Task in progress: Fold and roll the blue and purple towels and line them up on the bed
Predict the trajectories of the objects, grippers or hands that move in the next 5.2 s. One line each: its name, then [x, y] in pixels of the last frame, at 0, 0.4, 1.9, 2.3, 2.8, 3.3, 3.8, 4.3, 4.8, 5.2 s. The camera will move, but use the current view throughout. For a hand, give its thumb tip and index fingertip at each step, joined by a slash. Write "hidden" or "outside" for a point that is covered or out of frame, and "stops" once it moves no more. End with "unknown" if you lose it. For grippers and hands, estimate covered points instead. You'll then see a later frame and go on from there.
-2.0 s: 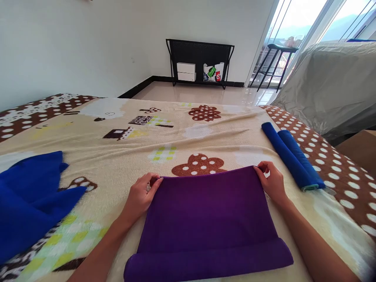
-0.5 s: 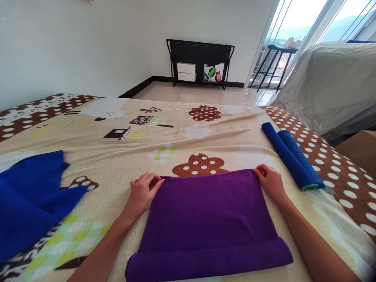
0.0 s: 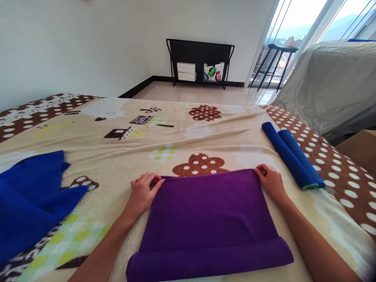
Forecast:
purple towel: [210, 224] [209, 224] [210, 223] [208, 226] [207, 236] [207, 231] [208, 224] [210, 226] [207, 228] [213, 230]
left hand: [164, 180]/[161, 183] [163, 182]/[164, 177] [142, 276]/[160, 258] [140, 272]/[158, 256] [207, 279]/[215, 251] [188, 260]/[194, 233] [178, 220]/[176, 197] [165, 220]/[165, 199] [201, 225]/[203, 201] [189, 212]/[191, 191]
right hand: [255, 168]/[256, 172] [253, 172]/[252, 166] [275, 268]/[265, 249] [277, 261]/[265, 250] [237, 270]/[219, 249] [235, 257]/[229, 231] [240, 212]/[239, 191] [257, 211]/[256, 194] [217, 232]/[211, 202] [245, 202]/[241, 181]

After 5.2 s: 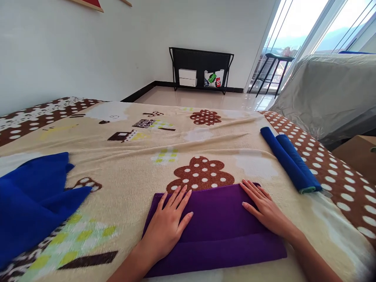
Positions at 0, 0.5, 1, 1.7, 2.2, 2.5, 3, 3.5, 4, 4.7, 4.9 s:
purple towel: [214, 232] [215, 230] [210, 231] [207, 215] [207, 209] stops
left hand: [190, 213]/[193, 192] [190, 211]/[193, 190] outside/[153, 263] [208, 249]/[215, 220] [197, 226]/[200, 200] [197, 225]/[200, 199] [198, 225]/[199, 198] [186, 215]/[190, 194] [155, 231]/[163, 219] [145, 231]/[162, 215] [144, 232]/[161, 214]
right hand: [245, 204]/[241, 184] [248, 201]/[242, 186] [278, 265]/[262, 247] [231, 238]/[213, 217] [228, 222]/[222, 197] [230, 215]/[226, 193] unknown

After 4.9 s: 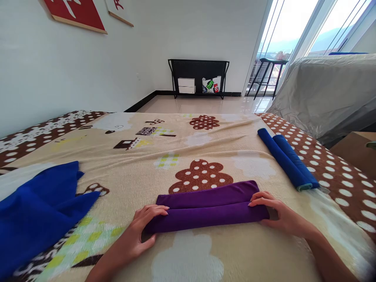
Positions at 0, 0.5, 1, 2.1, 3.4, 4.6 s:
purple towel: [208, 208] [208, 208] [207, 203] [206, 200] [205, 199] [286, 266]
left hand: [149, 232]/[164, 214] [149, 231]/[165, 214] [154, 218]/[157, 206] [198, 208]/[201, 190] [190, 207]/[191, 189] outside/[219, 276]
right hand: [261, 221]/[249, 208] [260, 220]/[249, 206] [258, 202]/[251, 194] [226, 206]/[221, 187] [237, 202]/[232, 184] unknown

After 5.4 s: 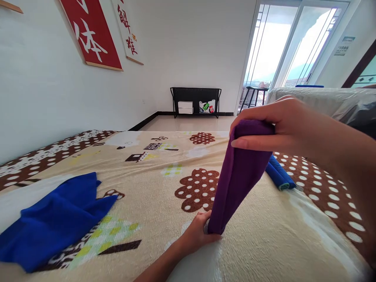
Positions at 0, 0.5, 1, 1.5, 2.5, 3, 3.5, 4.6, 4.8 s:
purple towel: [237, 176] [243, 175] [258, 172] [309, 159] [256, 157] [260, 165] stops
blue towel with white tag: [60, 219] [60, 219] [60, 219] [60, 219] [60, 219] [60, 219] [80, 214] [197, 225] [198, 222]
left hand: [220, 241]/[221, 219] [222, 242]/[221, 220] [224, 250]/[221, 212] [223, 247]/[222, 214] [219, 243]/[222, 215] [154, 207]/[156, 197] [136, 197]/[133, 194] [189, 187]/[189, 187] [209, 205]/[214, 204]
right hand: [233, 145]/[233, 140] [239, 144]/[240, 139] [261, 136]/[258, 132] [315, 117]/[317, 117] [270, 179]/[262, 177] [283, 201]/[274, 189] [264, 211]/[257, 204] [231, 176]/[227, 178] [224, 198]/[215, 189]

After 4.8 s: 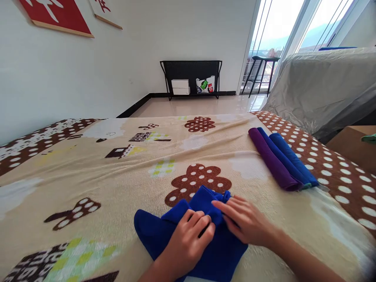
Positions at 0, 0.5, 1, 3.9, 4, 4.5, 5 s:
blue towel with white tag: [195, 234] [200, 233] [199, 235] [195, 256] [195, 256] [186, 244] [184, 209]
left hand: [207, 228]/[214, 226] [178, 202]/[176, 199] [190, 202]/[184, 215] [79, 225]/[73, 219] [79, 225]/[73, 219] [82, 204]/[80, 202] [101, 172]/[94, 172]
right hand: [227, 215]/[215, 202] [247, 193]/[242, 198] [229, 225]/[222, 222] [299, 208]/[293, 200] [289, 200]/[284, 192] [269, 176]/[269, 174] [244, 159]/[249, 157]

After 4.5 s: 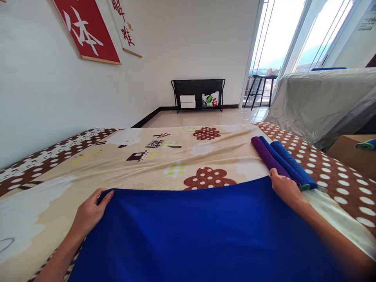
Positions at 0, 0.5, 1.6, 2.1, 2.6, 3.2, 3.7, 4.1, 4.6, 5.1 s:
blue towel with white tag: [197, 238] [194, 209] [193, 207] [194, 208] [192, 209] [193, 209] [189, 209] stops
left hand: [115, 192]/[112, 192] [128, 169]/[121, 169] unknown
right hand: [271, 177]/[271, 175] [248, 162]/[253, 161] [297, 225]/[305, 234] [304, 227]/[317, 242] [269, 202]/[265, 195] [195, 178]/[196, 170] [243, 169]/[242, 163] [248, 167]/[249, 162] [263, 210]/[259, 192] [252, 201]/[242, 186]

